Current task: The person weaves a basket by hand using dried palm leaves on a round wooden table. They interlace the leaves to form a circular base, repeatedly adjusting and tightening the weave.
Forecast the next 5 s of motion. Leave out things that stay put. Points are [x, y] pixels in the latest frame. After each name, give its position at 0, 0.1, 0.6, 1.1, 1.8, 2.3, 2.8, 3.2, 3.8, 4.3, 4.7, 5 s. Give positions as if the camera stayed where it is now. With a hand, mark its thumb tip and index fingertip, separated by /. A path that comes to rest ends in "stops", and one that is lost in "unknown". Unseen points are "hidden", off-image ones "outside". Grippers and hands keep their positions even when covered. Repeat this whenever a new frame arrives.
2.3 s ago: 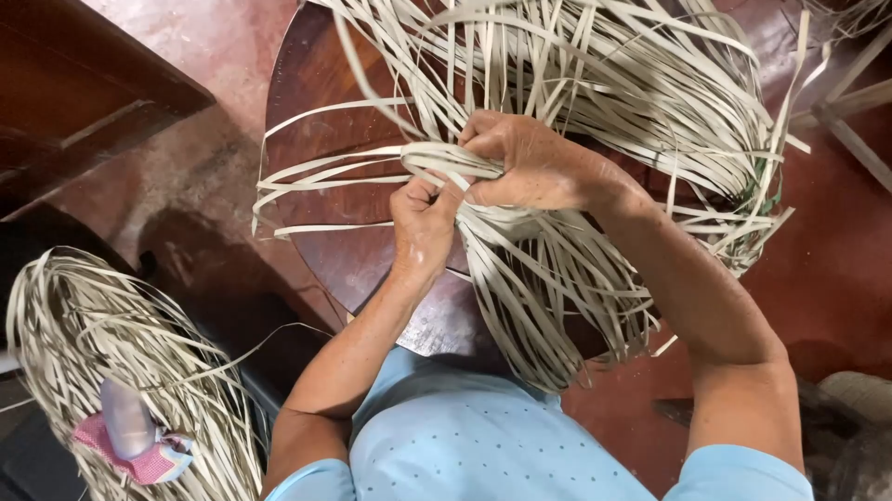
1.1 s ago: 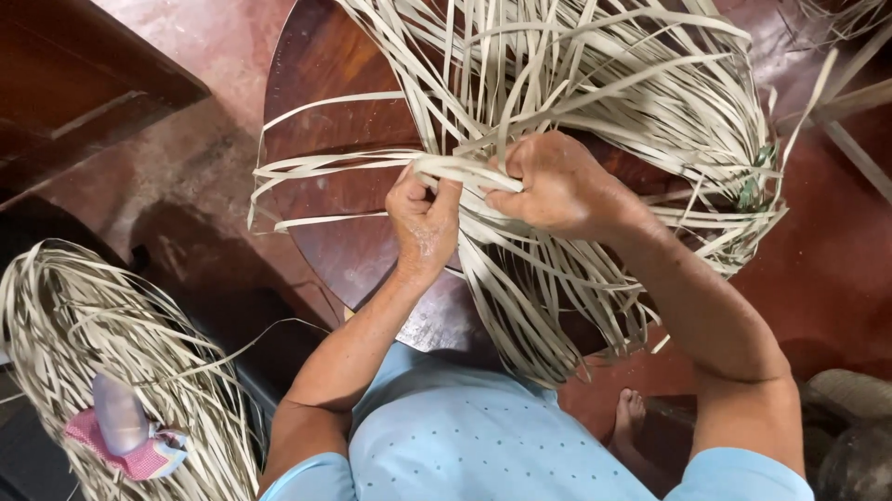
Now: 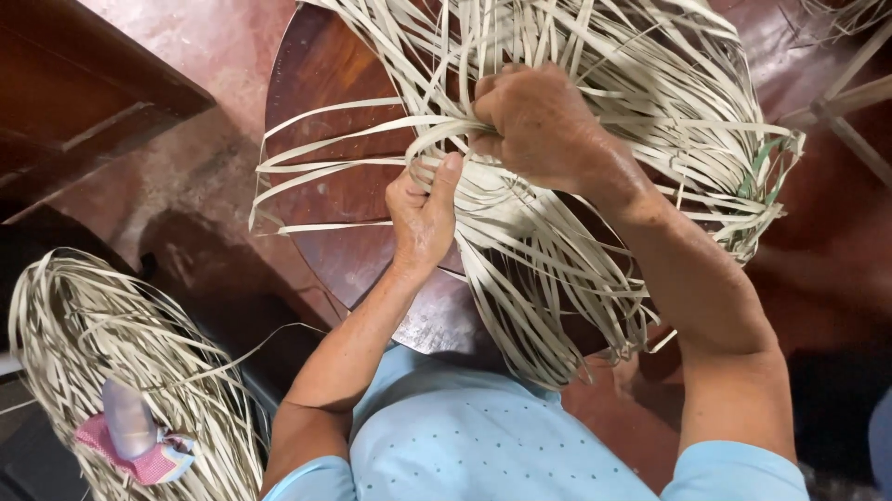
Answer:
woven palm leaf basket base: [485, 188] [483, 188] [491, 188] [496, 202] [490, 211] [489, 201] [496, 197] [499, 194] [495, 196] [501, 189] stops
thin dried palm strip: hidden hidden hidden hidden hidden hidden hidden hidden [641, 158] [578, 141] [418, 233] [780, 170]
left hand: [453, 158]/[432, 206] [449, 155]/[422, 205] [473, 170]/[470, 169] [469, 185]/[463, 189] [147, 35]/[144, 19] [407, 243]/[411, 225] [455, 202]/[444, 204] [460, 201]/[447, 209] [455, 206]/[447, 211] [473, 256]/[476, 254] [350, 233]/[470, 240] [399, 254]/[467, 243]
right hand: [471, 150]/[484, 140] [477, 136]/[499, 149] [563, 152]/[573, 118] [494, 255]/[550, 213] [541, 247]/[551, 225] [548, 253]/[544, 215] [666, 274]/[681, 278] [630, 158]/[645, 153] [641, 170]/[650, 173] [572, 172]/[588, 190] [419, 279]/[427, 279] outside

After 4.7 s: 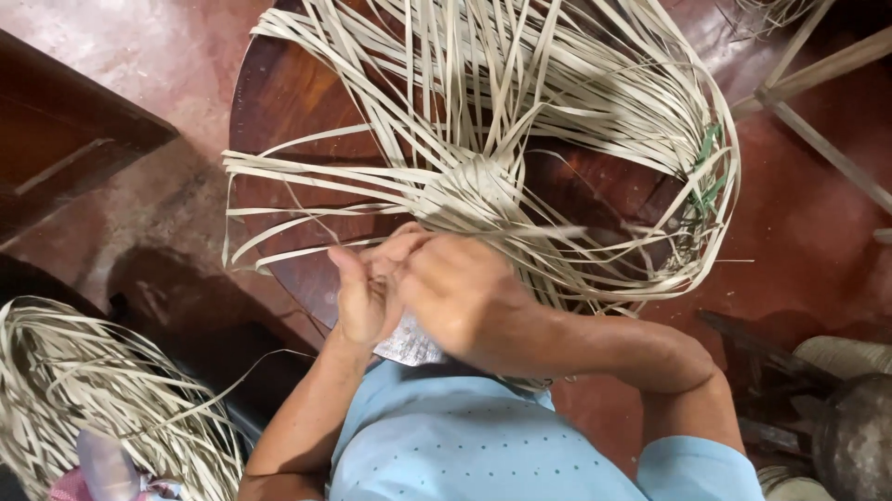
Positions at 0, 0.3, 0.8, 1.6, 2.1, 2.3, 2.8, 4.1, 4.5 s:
thin dried palm strip: [390, 246] [724, 156] hidden hidden hidden hidden hidden hidden hidden
long dried palm strip: hidden hidden hidden [615, 137] [576, 189] [472, 245] [360, 263] [520, 170] [429, 263]
left hand: [322, 252]/[443, 248] [372, 268]/[440, 252] [418, 276]/[462, 269] [425, 275]/[462, 264] [395, 245]/[449, 254] [363, 248]/[462, 261] [261, 259]/[302, 261] [330, 192]/[356, 235] [395, 200]/[410, 204]
right hand: [394, 292]/[402, 291] outside/[890, 220] [583, 152]/[595, 150] [611, 174]/[619, 158] [426, 234]/[428, 245] [264, 309]/[285, 286] [470, 317]/[476, 313] [773, 231]/[777, 221] [459, 293]/[449, 285]

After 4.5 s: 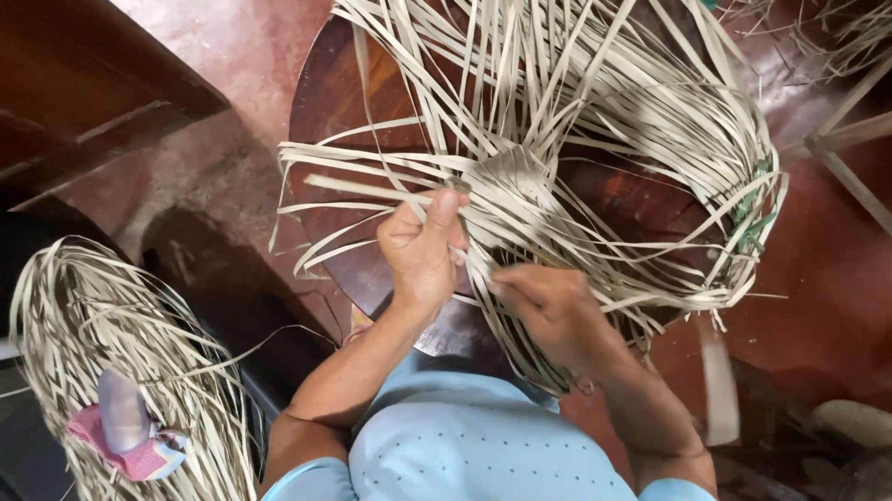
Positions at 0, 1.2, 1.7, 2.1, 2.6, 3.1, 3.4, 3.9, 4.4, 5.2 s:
long dried palm strip: [471, 257] [278, 179] [500, 231] [506, 209] [550, 199] [489, 220] [501, 224] [568, 172] [464, 172] [496, 150]
left hand: [448, 192]/[460, 198] [25, 136]/[15, 126] [495, 214]/[518, 230] [499, 227]/[500, 230] [477, 250]/[483, 245] [471, 236]/[477, 248] [483, 246]/[487, 247] [392, 219]/[397, 234] [399, 221]/[407, 243] [451, 200]/[454, 199]
right hand: [497, 290]/[487, 281] [849, 268]/[865, 267] [516, 207]/[511, 188] [491, 220]/[491, 206] [738, 63]/[738, 69] [524, 247]/[506, 232] [490, 238]/[480, 229] [794, 112]/[788, 120] [761, 147]/[760, 165] [495, 245]/[503, 216]

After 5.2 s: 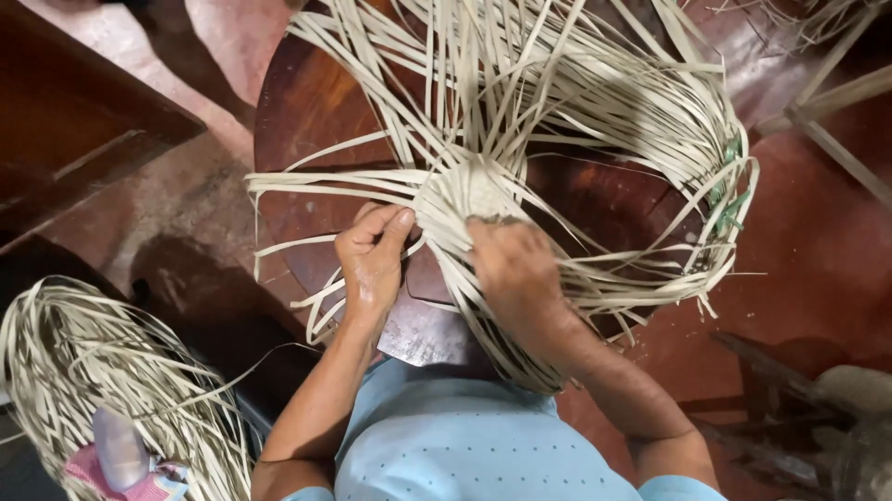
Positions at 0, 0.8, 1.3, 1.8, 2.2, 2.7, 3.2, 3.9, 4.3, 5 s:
woven palm leaf basket base: [467, 199] [444, 210] [436, 213] [441, 217] [438, 215] [435, 215] [474, 226] [467, 225] stops
long dried palm strip: [453, 156] [419, 163] [407, 163] [407, 153] [403, 150] [401, 151] [420, 151] [448, 151] stops
left hand: [413, 210]/[417, 208] [391, 195]/[391, 207] [383, 192]/[382, 201] [376, 192]/[376, 205] [372, 192]/[374, 206] [374, 194]/[377, 206] [419, 199]/[417, 209] [408, 193]/[409, 207] stops
right hand: [465, 250]/[470, 220] [482, 276]/[469, 230] [453, 297]/[447, 264] [447, 298]/[432, 262] [449, 297]/[432, 258] [449, 297]/[431, 255] [475, 314]/[459, 270] [475, 322]/[458, 268] [477, 319]/[457, 268] [480, 332]/[459, 271]

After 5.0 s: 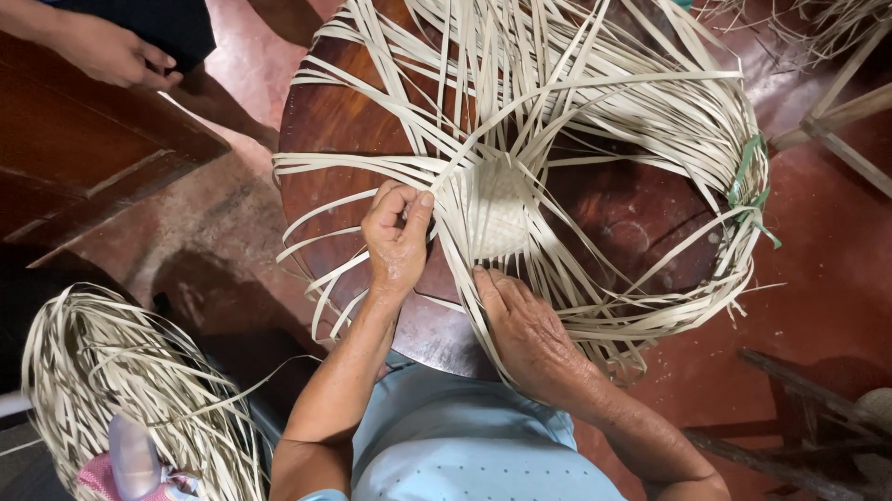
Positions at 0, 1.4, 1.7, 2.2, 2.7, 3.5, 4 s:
left hand: [426, 193]/[427, 206] [436, 200]/[440, 212] [444, 200]/[452, 210] [454, 199]/[454, 205] [466, 196]/[469, 192] [460, 198]/[463, 196] [461, 197]/[464, 202]
right hand: [499, 331]/[477, 270] [445, 198]/[443, 194] [464, 222]/[477, 214] [467, 205]/[479, 205] [492, 213]/[473, 206] [486, 219]/[488, 220] [476, 178]/[486, 201]

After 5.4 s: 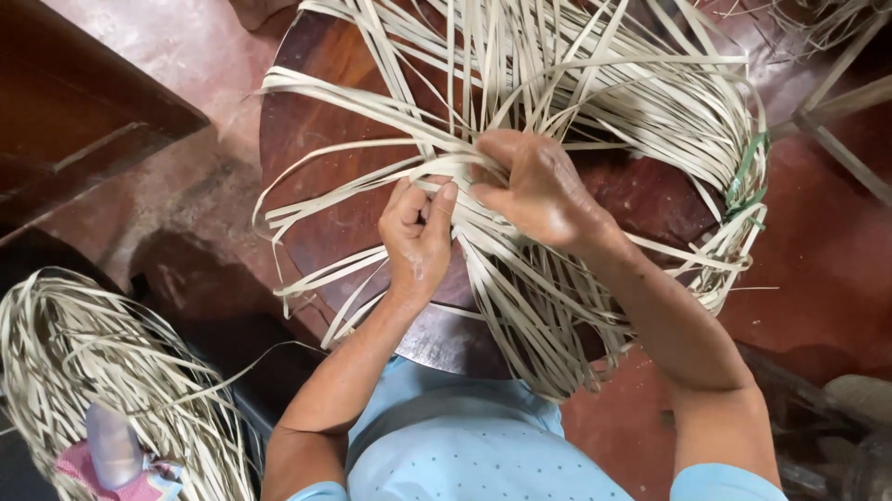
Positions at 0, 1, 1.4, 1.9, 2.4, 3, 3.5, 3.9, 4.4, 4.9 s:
left hand: [453, 183]/[445, 215] [447, 187]/[454, 192] [458, 186]/[454, 198] [447, 182]/[448, 210] [456, 188]/[447, 210] [383, 141]/[389, 154] [442, 243]/[445, 227] [448, 199]/[449, 214] [450, 199]/[447, 219] [450, 206]/[445, 215]
right hand: [477, 180]/[484, 180] [474, 191]/[480, 213] [461, 196]/[468, 208] [481, 217]/[499, 228] [586, 192]/[709, 88] [505, 242]/[495, 224] [497, 238]/[494, 219] [494, 246]/[498, 223] [592, 167]/[587, 169] [595, 173]/[612, 179]

